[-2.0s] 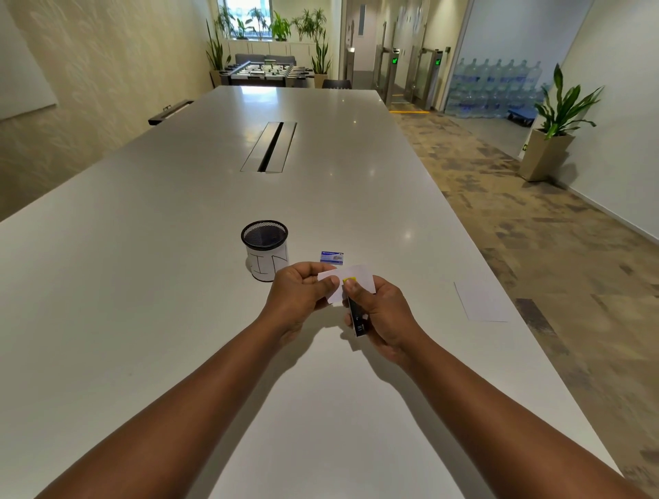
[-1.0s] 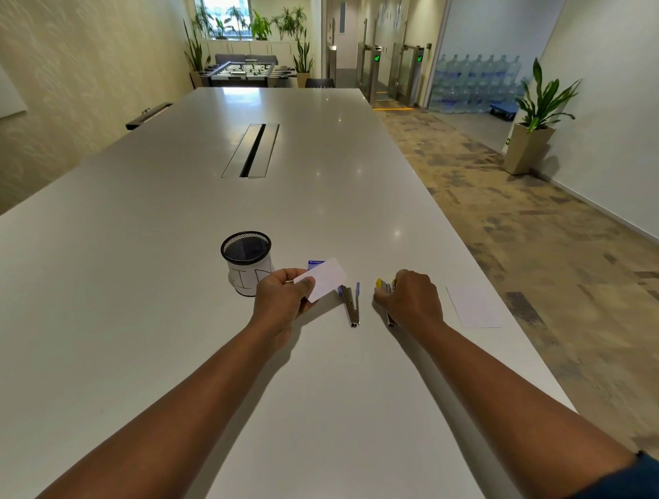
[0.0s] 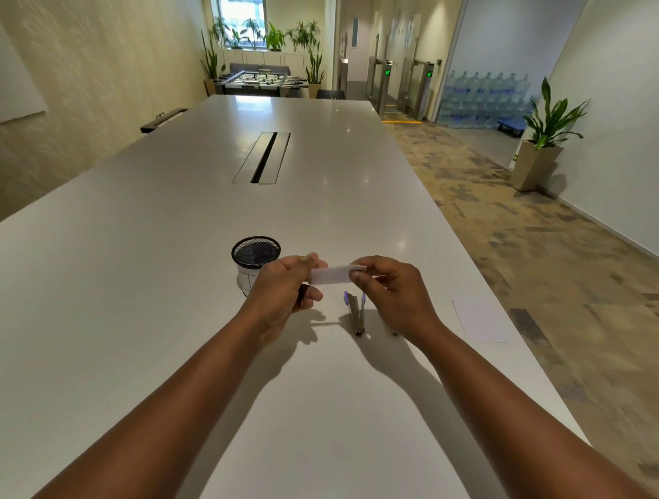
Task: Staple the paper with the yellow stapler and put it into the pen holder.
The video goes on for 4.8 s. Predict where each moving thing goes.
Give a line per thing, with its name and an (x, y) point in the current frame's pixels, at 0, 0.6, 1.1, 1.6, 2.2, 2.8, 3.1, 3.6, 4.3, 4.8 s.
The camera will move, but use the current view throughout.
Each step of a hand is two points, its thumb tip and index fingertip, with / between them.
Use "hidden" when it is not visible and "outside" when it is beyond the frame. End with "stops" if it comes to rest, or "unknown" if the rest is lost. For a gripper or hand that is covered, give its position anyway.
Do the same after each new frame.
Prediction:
left hand: (314, 256)/(323, 268) (317, 264)/(328, 254) (318, 258)/(324, 253) (319, 257)/(326, 251) (322, 261)/(327, 251) (323, 263)/(328, 252) (324, 264)/(331, 251) (325, 268)/(333, 253) (327, 267)/(332, 256) (327, 273)/(334, 263)
right hand: (356, 274)/(349, 269) (354, 265)/(353, 257) (355, 269)/(350, 259) (352, 273)/(346, 265) (352, 275)/(346, 265) (352, 276)/(347, 268) (354, 277)/(350, 266) (358, 278)/(355, 265) stops

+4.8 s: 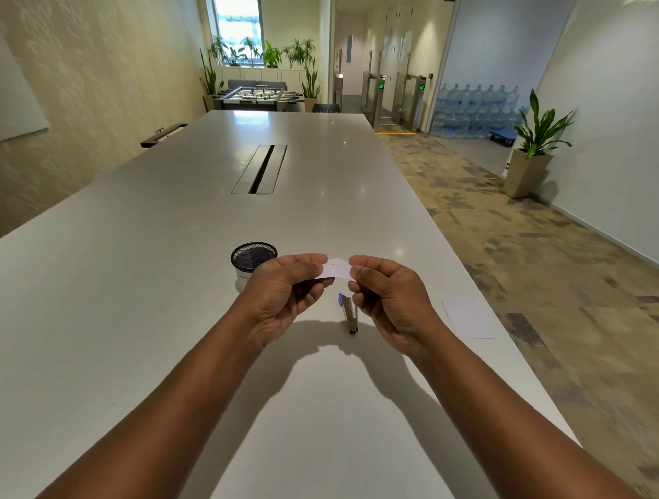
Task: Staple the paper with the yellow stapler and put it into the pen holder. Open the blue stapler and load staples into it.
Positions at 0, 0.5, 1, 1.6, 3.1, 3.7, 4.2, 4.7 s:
small white folded paper: (336, 270) (338, 269) (342, 280) (339, 288) (260, 240) hidden hidden hidden
left hand: (320, 271)/(326, 262) (322, 275)/(327, 261) (337, 277)/(334, 268) (331, 282)/(328, 276) (219, 312)/(224, 319) (222, 311)/(225, 317) (270, 316)/(271, 327) (321, 313)/(328, 296)
right hand: (353, 272)/(349, 265) (356, 267)/(354, 255) (349, 285)/(348, 265) (346, 293)/(343, 272) (279, 235)/(264, 230) (285, 255)/(275, 254) (357, 301)/(357, 298) (342, 321)/(356, 321)

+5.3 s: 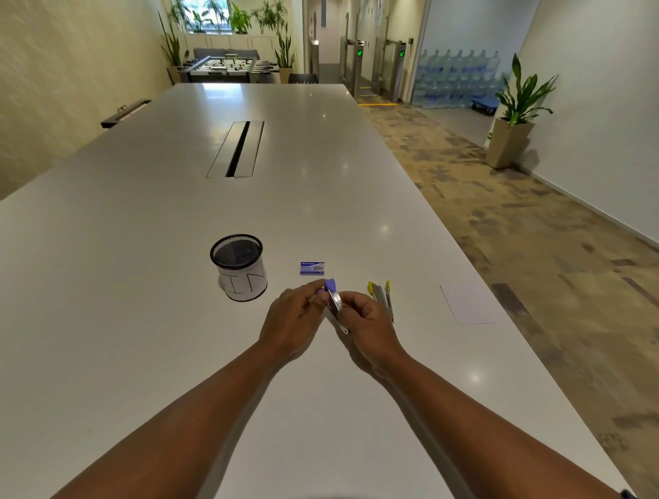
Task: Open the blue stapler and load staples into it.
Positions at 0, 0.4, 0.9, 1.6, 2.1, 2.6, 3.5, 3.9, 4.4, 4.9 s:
blue stapler: (335, 305) (333, 307) (338, 313) (332, 314) (327, 315) (334, 327) (333, 340) stops
left hand: (323, 291)/(332, 290) (319, 289)/(320, 312) (320, 291)/(318, 318) (314, 284)/(324, 292) (310, 288)/(313, 286) (308, 289)/(315, 290) (318, 299)/(325, 290) (319, 298)/(326, 293) (324, 296)/(327, 295) (325, 296)/(327, 296)
right hand: (337, 310)/(330, 307) (335, 302)/(333, 313) (343, 289)/(340, 312) (333, 304)/(339, 311) (331, 307)/(335, 313) (344, 333)/(350, 342) (333, 331)/(329, 294) (328, 335)/(324, 294) (329, 335)/(328, 306) (329, 333)/(331, 311)

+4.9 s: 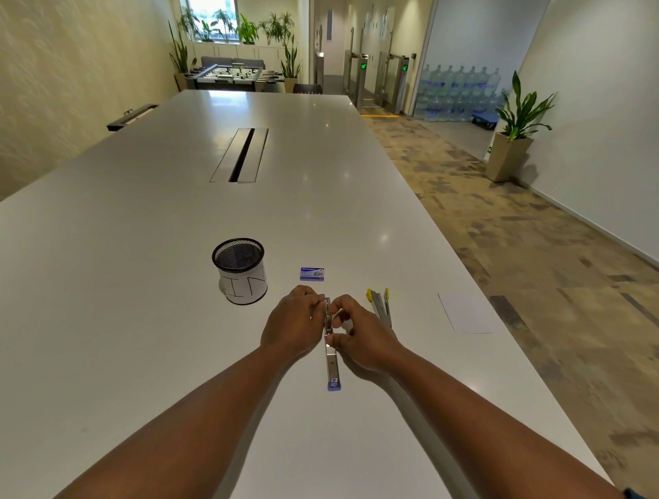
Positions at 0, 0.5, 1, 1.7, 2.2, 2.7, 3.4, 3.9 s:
left hand: (324, 301)/(326, 301) (315, 297)/(319, 293) (307, 280)/(311, 266) (318, 278)/(320, 273) stops
right hand: (327, 338)/(330, 316) (340, 321)/(336, 304) (340, 293)/(336, 280) (326, 278)/(326, 265) (332, 281)/(329, 265) (340, 275)/(335, 277) (332, 283)/(331, 290) (341, 276)/(336, 279)

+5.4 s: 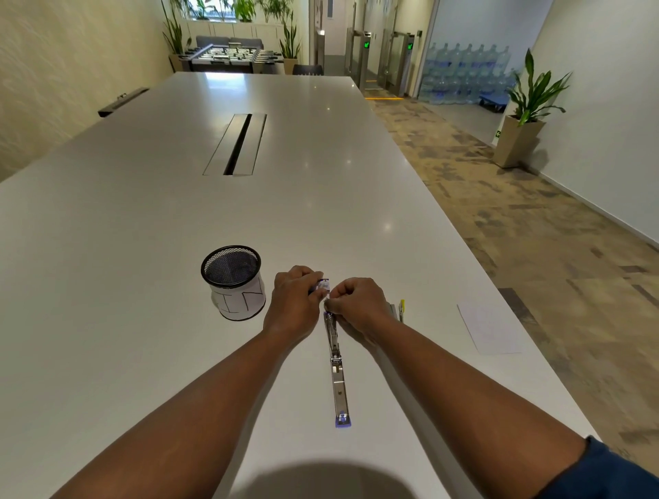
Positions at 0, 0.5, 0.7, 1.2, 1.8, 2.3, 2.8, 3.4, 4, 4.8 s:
short strip of staples: (326, 302) (329, 299) (327, 307) (319, 316) (331, 324) (331, 326) (330, 325) hidden hidden hidden
left hand: (323, 286)/(324, 277) (320, 300)/(333, 293) (322, 307)/(329, 308) (317, 321)/(319, 320) (328, 323)/(335, 335) (327, 329)/(331, 334) (324, 331)/(326, 331) (322, 321)/(325, 320) stops
right hand: (330, 308)/(331, 304) (337, 300)/(335, 306) (340, 308)/(332, 313) (326, 355)/(343, 356) (328, 356)/(339, 358) (328, 354)/(339, 355) (326, 353)/(338, 353) (326, 355)/(339, 357) (331, 351)/(328, 332) (337, 331)/(328, 325)

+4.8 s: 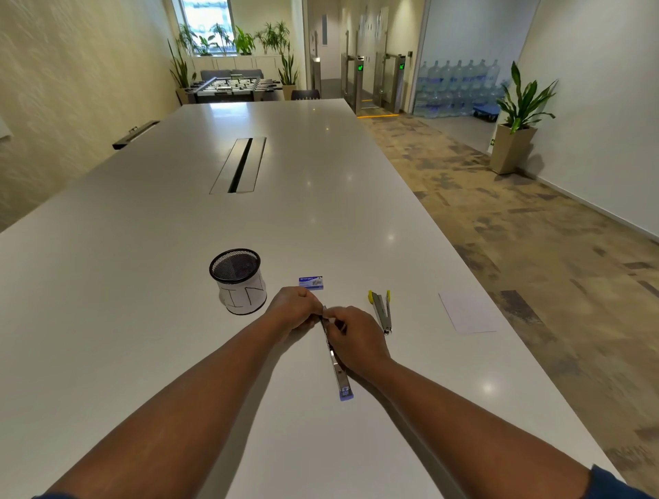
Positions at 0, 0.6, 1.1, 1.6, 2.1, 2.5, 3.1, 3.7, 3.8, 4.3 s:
blue stapler: (334, 355) (334, 352) (335, 342) (332, 334) (327, 328) (322, 316) (324, 329) (322, 337) stops
left hand: (319, 312)/(319, 312) (321, 316)/(319, 314) (324, 308)/(316, 306) (317, 303)/(311, 289) (309, 300)/(304, 292) (318, 307)/(319, 299) (314, 309)/(321, 318) (315, 303)/(310, 329) stops
right hand: (329, 318)/(322, 314) (329, 317)/(332, 317) (330, 345)/(330, 322) (331, 341)/(335, 323) (334, 335)/(338, 320) (328, 327)/(321, 307) (319, 337)/(324, 339) (316, 338)/(322, 344) stops

